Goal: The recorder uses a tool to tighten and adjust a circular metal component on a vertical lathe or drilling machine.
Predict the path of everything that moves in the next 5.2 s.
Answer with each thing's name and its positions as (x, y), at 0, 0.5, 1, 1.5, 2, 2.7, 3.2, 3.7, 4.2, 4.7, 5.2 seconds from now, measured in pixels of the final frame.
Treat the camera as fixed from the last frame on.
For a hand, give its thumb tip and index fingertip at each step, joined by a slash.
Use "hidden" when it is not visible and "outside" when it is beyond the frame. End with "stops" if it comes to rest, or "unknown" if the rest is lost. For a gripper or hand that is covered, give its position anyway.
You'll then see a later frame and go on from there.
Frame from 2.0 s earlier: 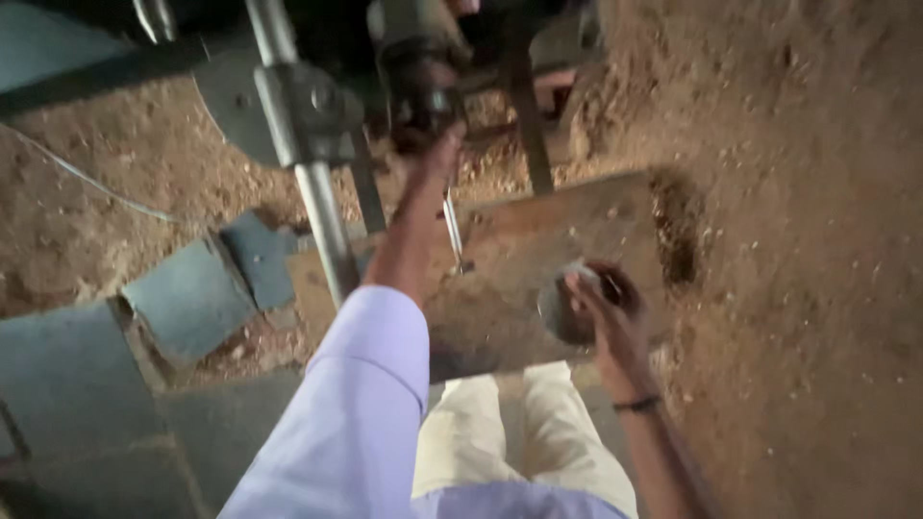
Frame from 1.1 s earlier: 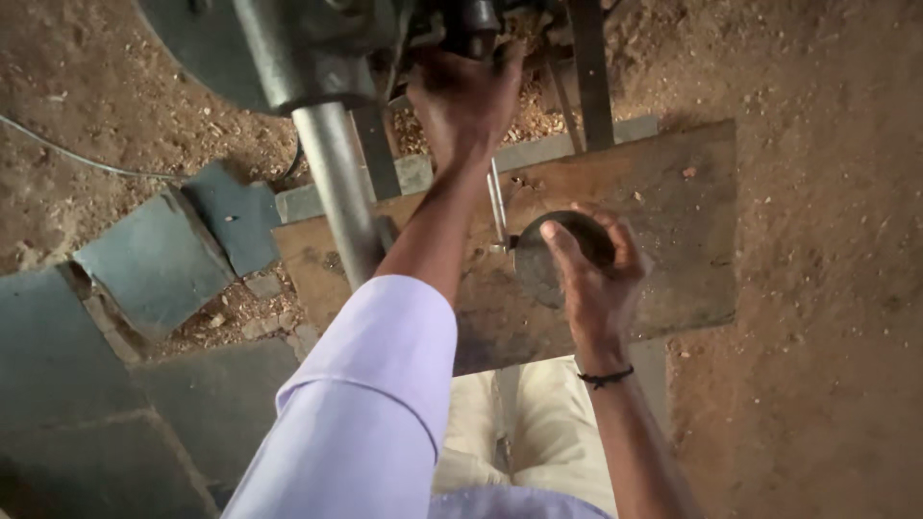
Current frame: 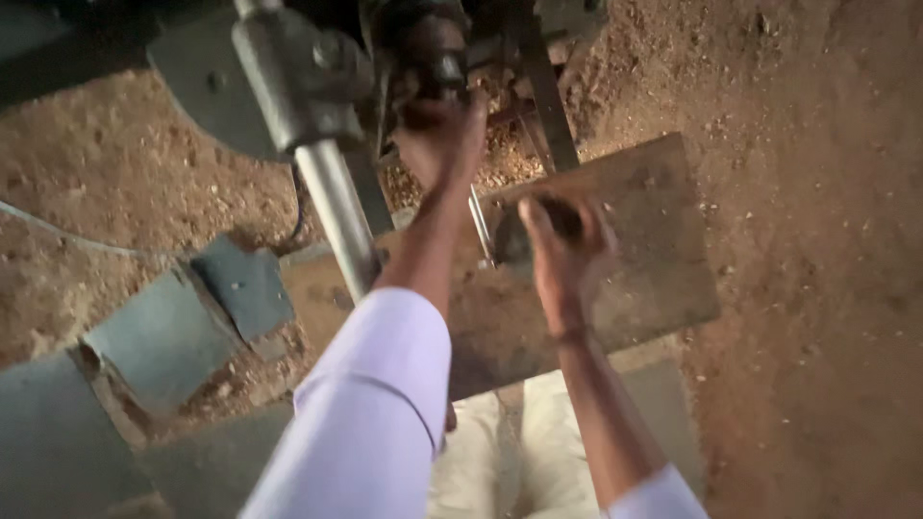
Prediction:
round finned metal disc with center hole: (539, 239) (584, 265) (576, 267) (585, 272) (536, 276) (517, 277) (514, 284) (522, 284) (564, 277) (530, 293) (539, 254)
left hand: (479, 116)/(436, 118) (474, 104)/(442, 102) (464, 95)/(437, 101) (470, 110)/(423, 114) (471, 109)/(426, 124) (471, 106)/(443, 132) (466, 106)/(438, 131) (463, 110)/(433, 133) (460, 109)/(432, 126) (461, 109)/(455, 116) (472, 101)/(463, 117)
right hand: (531, 209)/(554, 206) (584, 288)/(608, 259) (603, 301)/(593, 262) (597, 263)/(599, 239) (514, 255)/(534, 231) (496, 260)/(518, 228) (491, 268)/(512, 237) (500, 270)/(525, 239) (548, 256)/(572, 231) (509, 267)/(532, 244) (523, 234)/(539, 227)

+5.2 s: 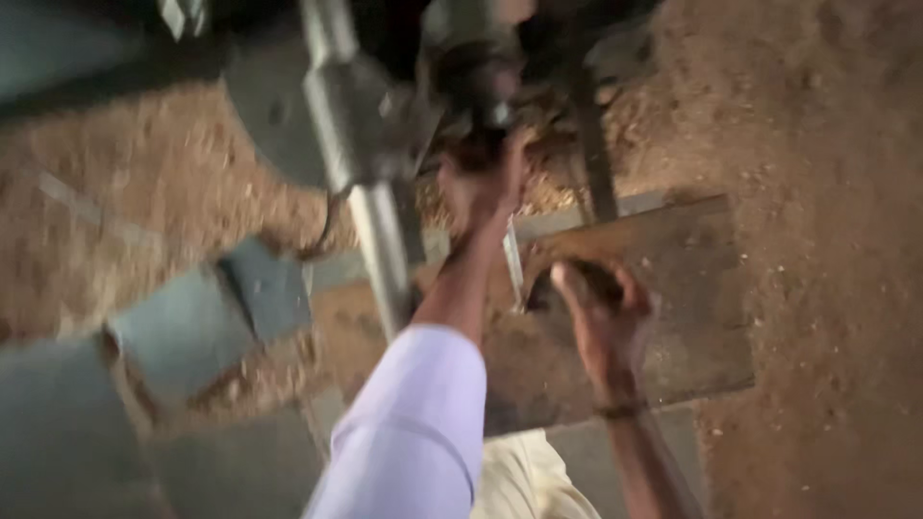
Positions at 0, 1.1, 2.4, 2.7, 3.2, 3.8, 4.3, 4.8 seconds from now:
round finned metal disc with center hole: (577, 296) (589, 318) (633, 342) (596, 336) (565, 350) (556, 352) (597, 332) (581, 318)
left hand: (516, 130)/(504, 143) (494, 156)/(468, 146) (515, 133)/(518, 148) (513, 137)/(515, 151) (520, 141)/(523, 152) (518, 137)/(520, 148) (504, 130)/(475, 152) (514, 137)/(508, 143)
right hand: (562, 275)/(578, 266) (580, 287)/(594, 281) (630, 317)/(642, 296) (582, 310)/(601, 288) (539, 312)/(546, 312) (538, 321)/(551, 307) (588, 303)/(596, 285) (563, 282)/(571, 272)

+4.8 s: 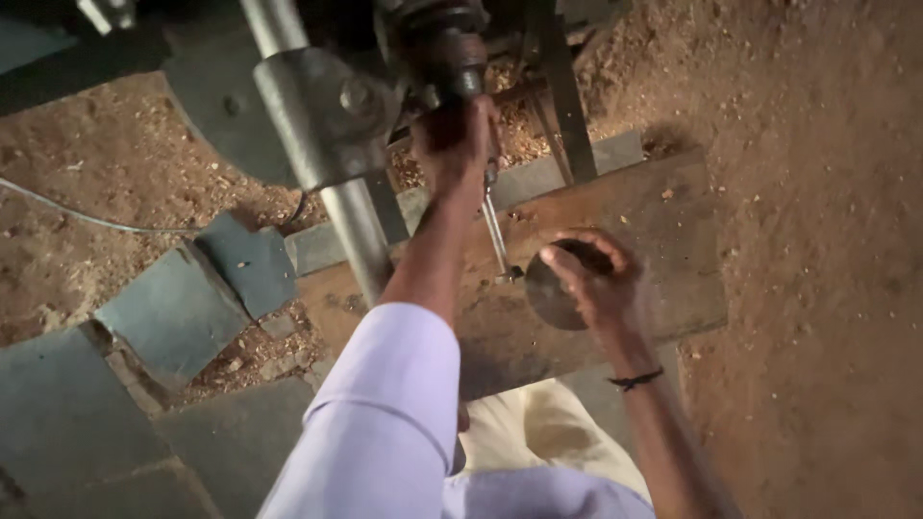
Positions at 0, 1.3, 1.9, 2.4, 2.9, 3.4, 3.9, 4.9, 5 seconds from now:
round finned metal disc with center hole: (570, 284) (576, 273) (582, 282) (579, 289) (660, 299) (669, 341) (637, 343) (604, 352) (604, 353)
left hand: (490, 100)/(485, 107) (491, 95)/(487, 108) (495, 100)/(492, 110) (491, 105)/(483, 116) (491, 108)/(499, 115) (493, 114)/(501, 112) (498, 117)/(503, 116) (483, 114)/(483, 125) (483, 117)/(486, 127)
right hand: (550, 250)/(557, 238) (574, 235)/(583, 231) (581, 229)/(589, 226) (578, 239)/(592, 227) (693, 279)/(689, 264) (687, 307)/(668, 291) (657, 321)/(634, 293) (600, 345)/(542, 323) (598, 345)/(549, 331)

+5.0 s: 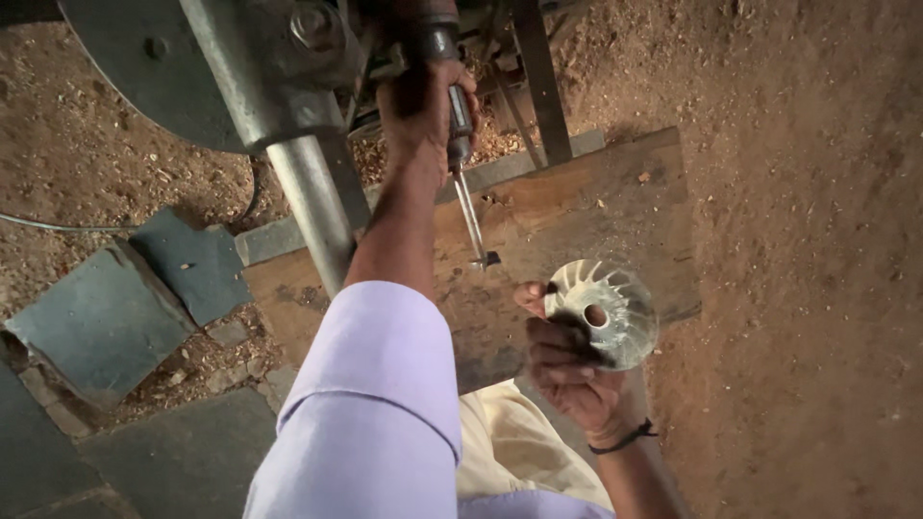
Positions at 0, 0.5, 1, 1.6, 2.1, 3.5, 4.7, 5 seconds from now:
round finned metal disc with center hole: (600, 314) (581, 304) (556, 265) (544, 278) (548, 275) (545, 249) (539, 252) (540, 261)
left hand: (465, 72)/(467, 84) (461, 76)/(462, 89) (464, 64)/(440, 67) (441, 61)/(451, 76) (461, 54)/(465, 76) (451, 79)/(445, 83) (459, 88)/(436, 80) (465, 80)/(443, 77)
right hand: (594, 306)/(541, 294) (589, 308)/(600, 269) (553, 243)/(563, 230) (518, 245)/(553, 226) (523, 236)/(556, 224) stops

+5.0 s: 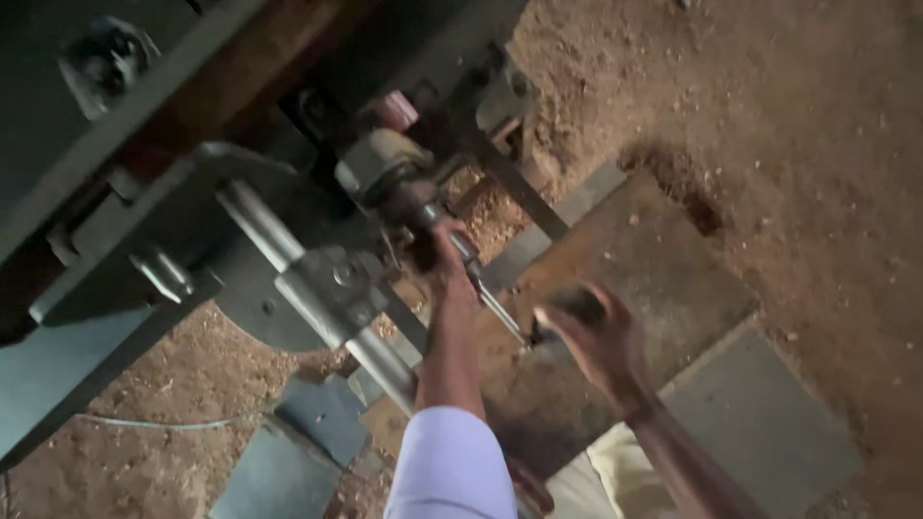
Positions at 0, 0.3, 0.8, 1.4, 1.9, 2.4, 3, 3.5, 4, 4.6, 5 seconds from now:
round finned metal disc with center hole: (570, 324) (573, 323) (562, 302) (564, 317) (560, 302) (550, 295) (552, 304) (568, 324) (563, 329) (563, 327) (548, 296)
right hand: (543, 311)/(570, 290) (545, 308)/(568, 287) (537, 289)/(563, 270) (543, 301)/(564, 283) (534, 293)/(559, 272) (534, 299)/(554, 283) (533, 302)/(549, 286) (542, 310)/(558, 288) (537, 310)/(556, 288) (536, 305)/(554, 286) (531, 301)/(540, 281)

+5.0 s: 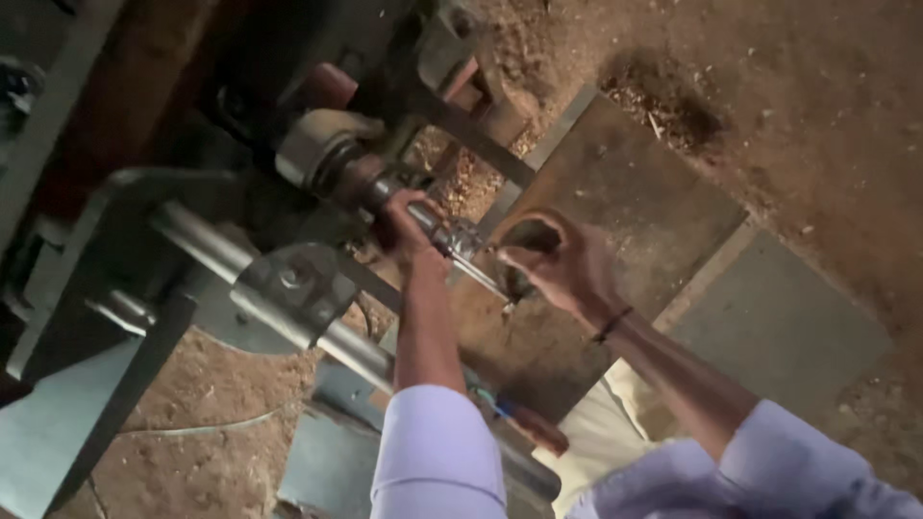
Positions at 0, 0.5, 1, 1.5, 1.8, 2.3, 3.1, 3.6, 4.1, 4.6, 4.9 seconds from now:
round finned metal disc with center hole: (529, 257) (558, 281) (553, 288) (546, 285) (538, 273) (541, 249) (566, 282) (640, 221) (629, 239) (583, 253) (563, 262)
left hand: (418, 194)/(418, 205) (421, 194)/(422, 206) (417, 196)/(417, 209) (419, 201)/(421, 211) (420, 199)/(423, 208) (414, 196)/(422, 206) (425, 188)/(429, 196) (422, 176)/(430, 182) (427, 177)/(433, 170) (423, 170)/(428, 168) (411, 170)/(418, 175)
right hand: (512, 266)/(519, 243) (527, 277)/(540, 246) (526, 277)/(539, 243) (522, 276)/(538, 244) (520, 270)/(544, 235) (527, 256)/(540, 231) (524, 265)/(537, 239) (626, 194)/(627, 190) (615, 211)/(613, 206) (554, 246)/(559, 219) (533, 257)/(543, 230)

